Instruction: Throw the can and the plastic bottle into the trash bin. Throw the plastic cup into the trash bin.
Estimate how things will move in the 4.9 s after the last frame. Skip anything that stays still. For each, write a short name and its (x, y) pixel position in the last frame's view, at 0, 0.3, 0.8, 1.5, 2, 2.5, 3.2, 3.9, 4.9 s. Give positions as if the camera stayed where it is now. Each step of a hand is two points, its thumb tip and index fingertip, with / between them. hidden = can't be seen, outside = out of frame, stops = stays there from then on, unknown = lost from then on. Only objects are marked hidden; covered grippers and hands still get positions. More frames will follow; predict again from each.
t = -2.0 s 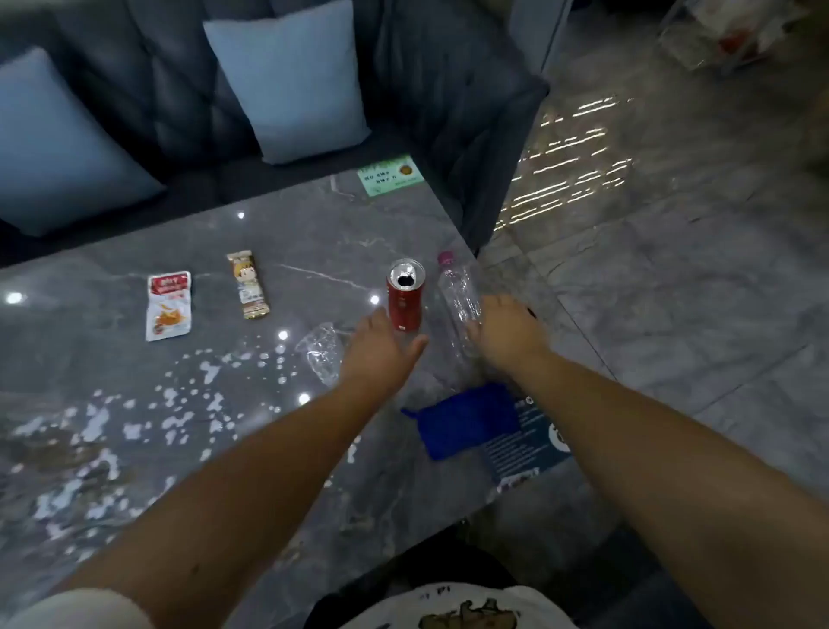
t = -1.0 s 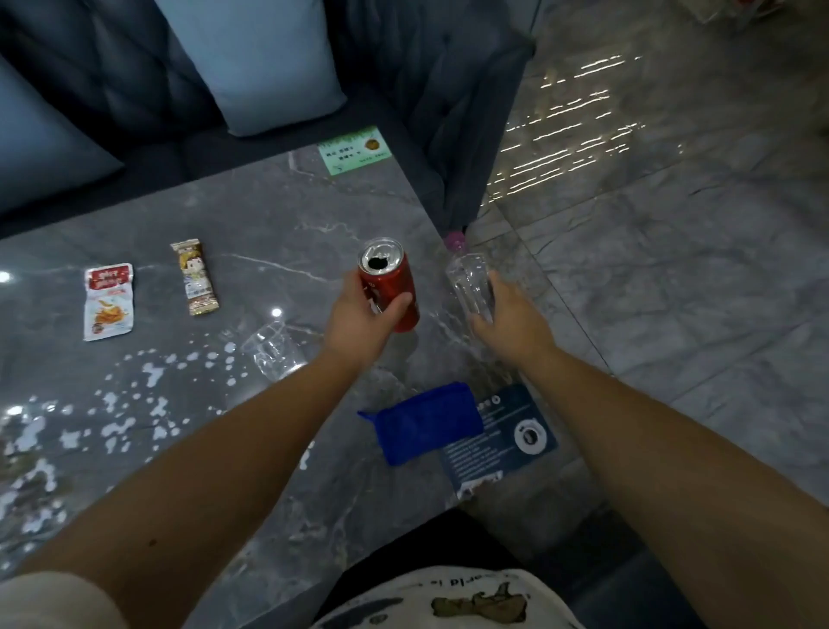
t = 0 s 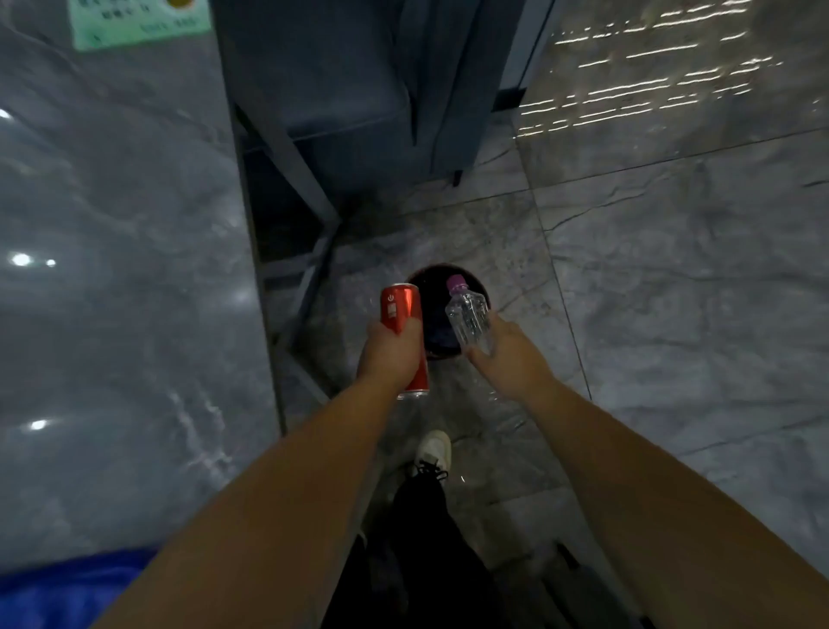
red drink can: (404, 337) (417, 347) (401, 349) (440, 327) (447, 324) stops
clear plastic bottle with pink cap: (470, 324) (468, 323) (447, 314) hidden hidden hidden hidden hidden hidden
clear plastic cup: outside outside outside outside outside outside outside outside (447, 280)
left hand: (414, 314)/(393, 322) (428, 324)/(409, 334) (409, 321)/(392, 332) (455, 320)/(432, 313) (465, 344)/(439, 324) (409, 458)/(408, 442) (103, 606)/(96, 535) (118, 596)/(106, 525) (182, 488)/(165, 427)
right hand: (467, 345)/(482, 316) (463, 336)/(474, 322) (451, 322)/(469, 311) (475, 402)/(478, 397) (477, 428)/(478, 423) (498, 411)/(500, 393) (68, 410)/(78, 357) outside (415, 280)/(486, 241)

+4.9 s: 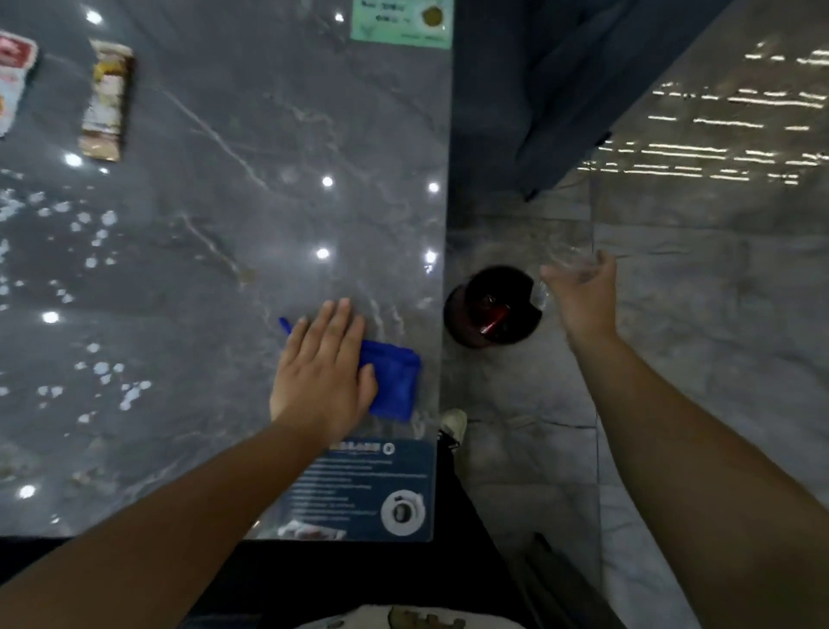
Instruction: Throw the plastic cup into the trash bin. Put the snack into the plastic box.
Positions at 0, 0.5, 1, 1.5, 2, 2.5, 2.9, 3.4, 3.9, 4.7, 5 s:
clear plastic cup: (560, 275) (556, 299) hidden hidden hidden hidden hidden hidden hidden hidden hidden
left hand: (367, 365)/(352, 323) (368, 357)/(348, 316) (368, 358)/(349, 317) (369, 364)/(351, 311) (132, 579)/(97, 524) outside outside outside outside outside outside
right hand: (542, 268)/(596, 254) (541, 295)/(580, 285) (549, 320)/(563, 314) (536, 330)/(535, 329) (202, 438)/(188, 398) outside outside outside outside outside outside

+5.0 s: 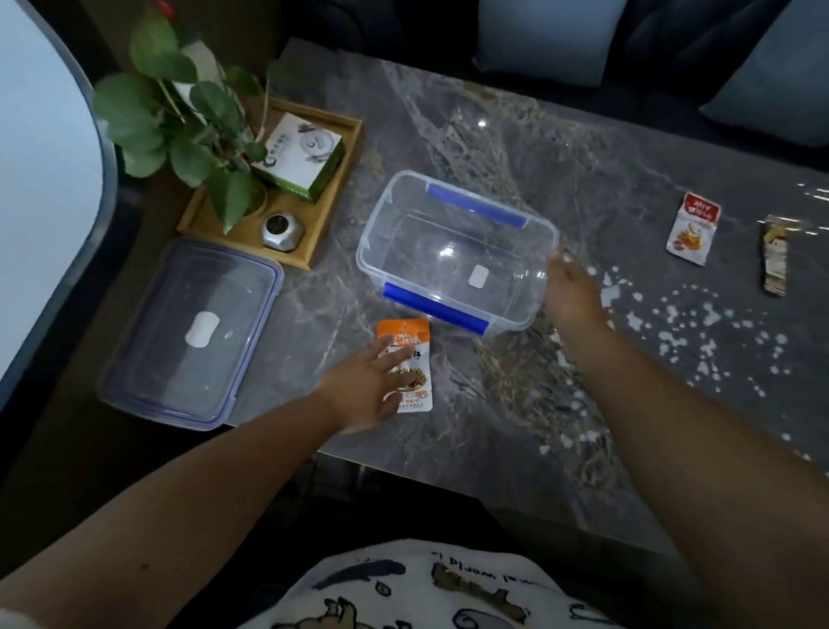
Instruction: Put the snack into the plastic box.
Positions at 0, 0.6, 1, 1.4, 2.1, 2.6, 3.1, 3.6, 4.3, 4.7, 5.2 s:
orange and white snack packet: (405, 366) (401, 369) (402, 369) (384, 378) (425, 235) (415, 241) (418, 243) (418, 245) (412, 250) (411, 250) (401, 252)
left hand: (400, 392)/(416, 370) (393, 361)/(380, 339) (409, 365)/(375, 326) (386, 367)/(376, 347) (431, 222)/(419, 209) (404, 229)/(396, 196) (398, 244)/(396, 203) (393, 249)/(390, 233) (392, 248)/(395, 240) (401, 253)/(395, 242) (474, 312)/(465, 270)
right hand: (552, 247)/(541, 273) (535, 273)/(545, 278) (538, 275)/(546, 277) (536, 277)/(542, 278) (536, 279)/(541, 279) (535, 273)/(535, 274) (533, 272)/(533, 273) (532, 272)/(532, 276) (530, 271)/(533, 272) (526, 263)/(534, 271) (541, 316)/(569, 277)

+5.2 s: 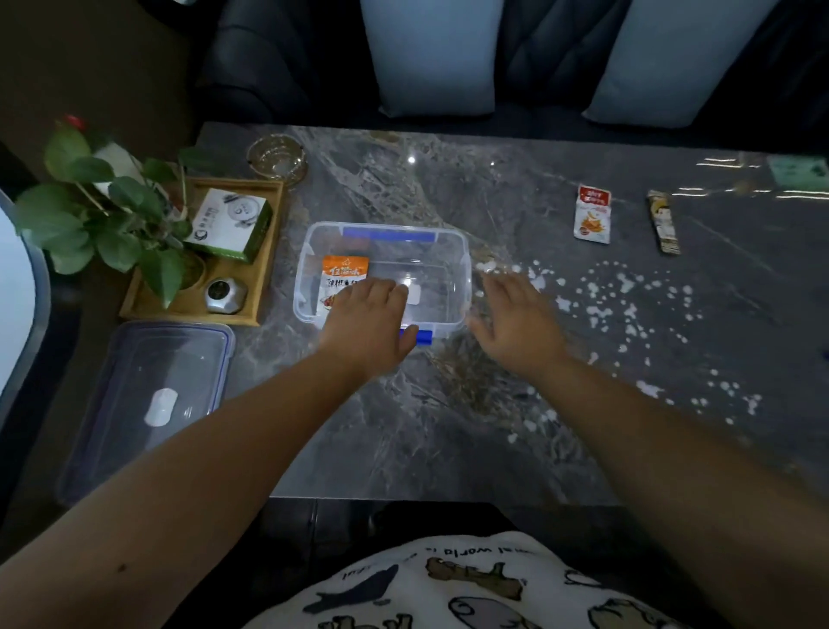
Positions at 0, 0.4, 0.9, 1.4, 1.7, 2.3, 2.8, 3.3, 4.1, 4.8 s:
red and white snack packet: (592, 214) (592, 214) (592, 214) (592, 214) (592, 214) (595, 215) (593, 213) (569, 217) (388, 280) (389, 290)
gold cartoon snack bar: (663, 222) (663, 222) (663, 222) (663, 222) (663, 222) (656, 225) (661, 226) (641, 216) (483, 271) (484, 275)
left hand: (412, 327)/(397, 292) (464, 341)/(457, 302) (556, 314)/(544, 282) (599, 259)/(580, 240) (599, 226)/(577, 215) (593, 216)/(567, 203) (584, 203)/(580, 207) (551, 208)/(553, 214) (377, 269)/(373, 280) (381, 285)/(368, 290)
right hand: (472, 316)/(489, 278) (516, 345)/(539, 303) (603, 327)/(623, 294) (663, 273)/(674, 252) (662, 236)/(675, 227) (662, 216)/(676, 211) (659, 220)/(661, 225) (634, 204)/(639, 210) (479, 253)/(474, 261) (479, 253)/(481, 268)

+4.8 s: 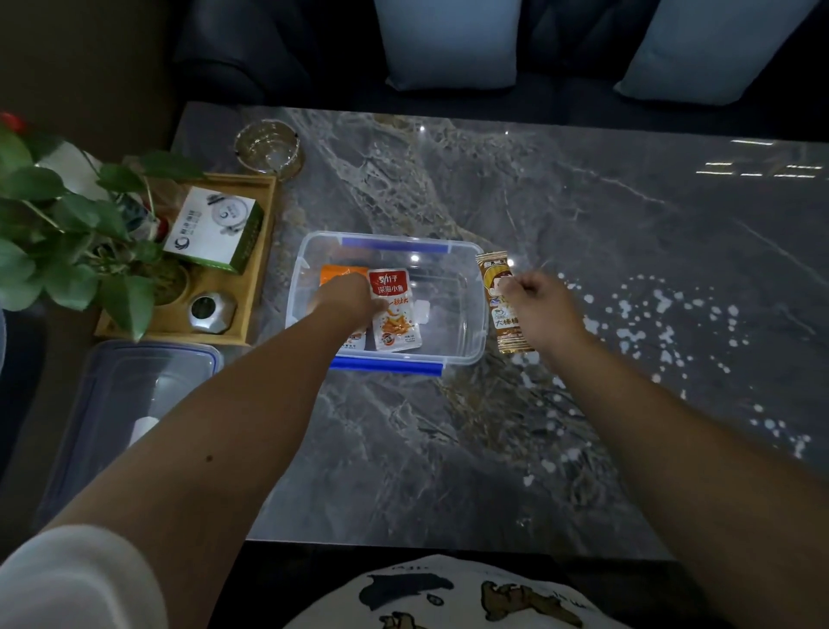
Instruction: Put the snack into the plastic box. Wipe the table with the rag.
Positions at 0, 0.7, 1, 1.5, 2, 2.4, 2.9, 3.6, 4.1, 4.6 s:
gold cartoon snack bar: (504, 302) (478, 305) (439, 301) (434, 313) (437, 311) (427, 310) stops
left hand: (385, 302)/(371, 308) (359, 272)/(352, 288) (310, 280)/(294, 260) (298, 288)/(291, 281) (298, 289)/(290, 280) (294, 286)/(288, 281) (311, 274)/(288, 259) (665, 400)/(656, 362) outside/(818, 393) outside
right hand: (500, 277)/(501, 292) (478, 278)/(479, 286) (445, 282)/(453, 258) (441, 302)/(441, 303) (443, 310)/(442, 315) (423, 292)/(426, 298) (507, 311)/(510, 303) (737, 421)/(764, 383) outside outside

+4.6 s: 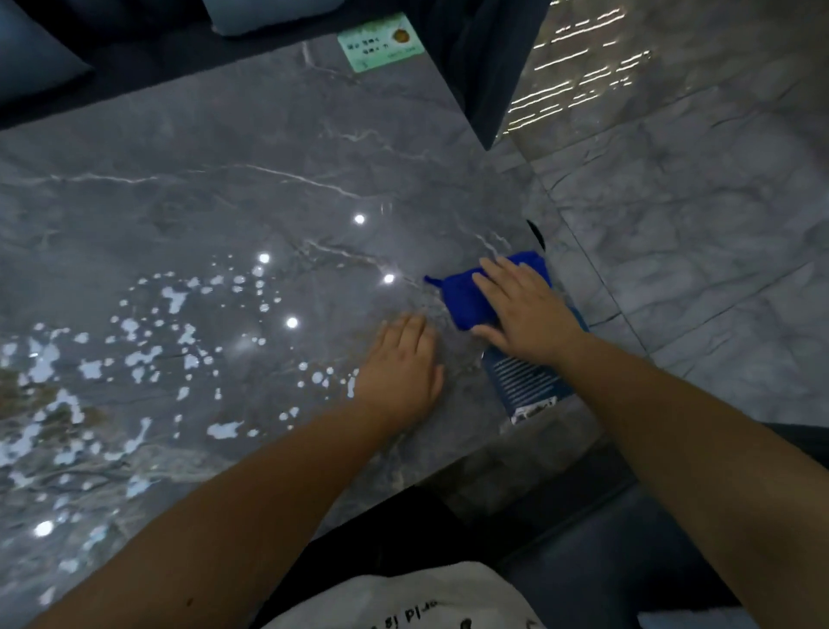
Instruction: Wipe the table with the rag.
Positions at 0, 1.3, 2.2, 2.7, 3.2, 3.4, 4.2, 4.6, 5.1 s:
blue rag: (492, 291) (274, 284) outside (51, 436) (102, 546) (99, 551) (62, 258) (130, 407) (186, 534)
left hand: (440, 366)/(427, 322) (79, 511)/(60, 492) outside outside outside outside outside outside outside
right hand: (473, 328)/(480, 276) (203, 295)/(230, 295) outside outside (46, 610)/(18, 577) (39, 614)/(16, 584) (17, 291)/(13, 262) (77, 458)/(59, 423) (142, 587)/(117, 557)

